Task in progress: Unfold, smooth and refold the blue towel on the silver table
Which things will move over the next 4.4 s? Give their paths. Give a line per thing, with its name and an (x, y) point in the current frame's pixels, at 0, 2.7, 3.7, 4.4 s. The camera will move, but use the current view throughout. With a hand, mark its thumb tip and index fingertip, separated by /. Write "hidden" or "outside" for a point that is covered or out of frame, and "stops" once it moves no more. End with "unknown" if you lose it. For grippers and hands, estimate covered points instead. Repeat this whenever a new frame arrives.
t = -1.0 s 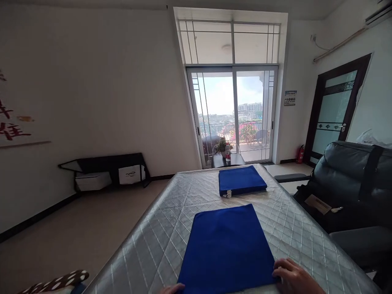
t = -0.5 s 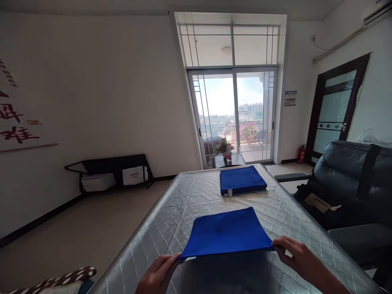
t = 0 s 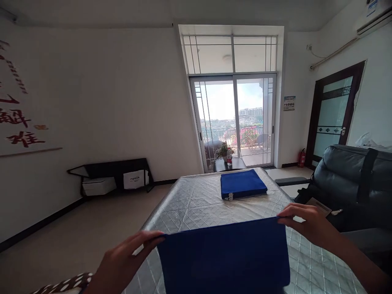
folded blue towel: (225, 260) (224, 241) stops
right hand: (279, 222)/(277, 220) (251, 258)/(251, 241) (253, 256)/(252, 240) (245, 229)/(246, 218)

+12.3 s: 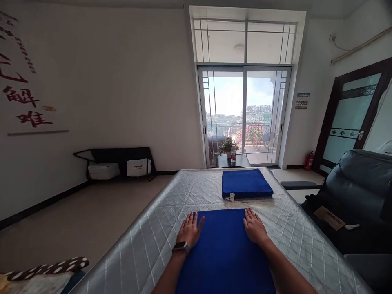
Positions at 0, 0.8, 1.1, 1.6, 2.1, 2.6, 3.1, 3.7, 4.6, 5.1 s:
left hand: (203, 220)/(196, 213) (203, 220)/(195, 214) (204, 220)/(196, 213) (240, 229)/(236, 217) (234, 229)/(228, 218) (201, 226)/(194, 219) (201, 226)/(193, 219) (205, 221)/(198, 215) (238, 219)/(235, 211) (204, 221)/(201, 212)
right hand: (245, 220)/(246, 211) (242, 221)/(244, 210) (243, 228)/(246, 217) (246, 229)/(247, 217) (245, 228)/(247, 216) (245, 228)/(247, 217) (241, 218)/(243, 208) stops

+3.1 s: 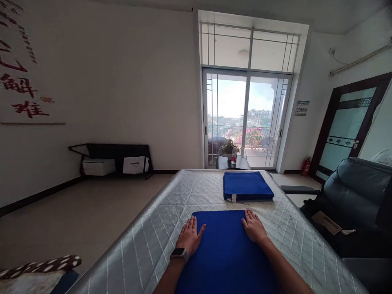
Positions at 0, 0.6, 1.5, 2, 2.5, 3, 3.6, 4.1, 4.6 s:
left hand: (204, 226)/(195, 218) (209, 221)/(201, 215) (240, 220)/(236, 212) (207, 221)/(203, 212) (205, 219)/(199, 212) (205, 219)/(198, 212) (220, 224)/(214, 215) (243, 239)/(240, 226) (200, 242)/(193, 230)
right hand: (243, 219)/(245, 210) (245, 220)/(247, 210) (245, 220)/(247, 211) (245, 220)/(246, 211) (244, 220)/(246, 211) (246, 228)/(248, 218) (246, 232)/(249, 221) stops

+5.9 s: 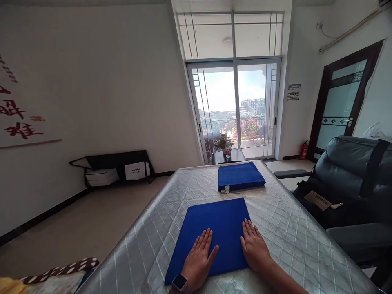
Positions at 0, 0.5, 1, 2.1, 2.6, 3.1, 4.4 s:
right hand: (242, 238)/(243, 223) (242, 242)/(244, 227) (242, 256)/(244, 238) (242, 255)/(244, 238) (239, 232)/(242, 219) (240, 232)/(242, 219) (237, 216)/(240, 206)

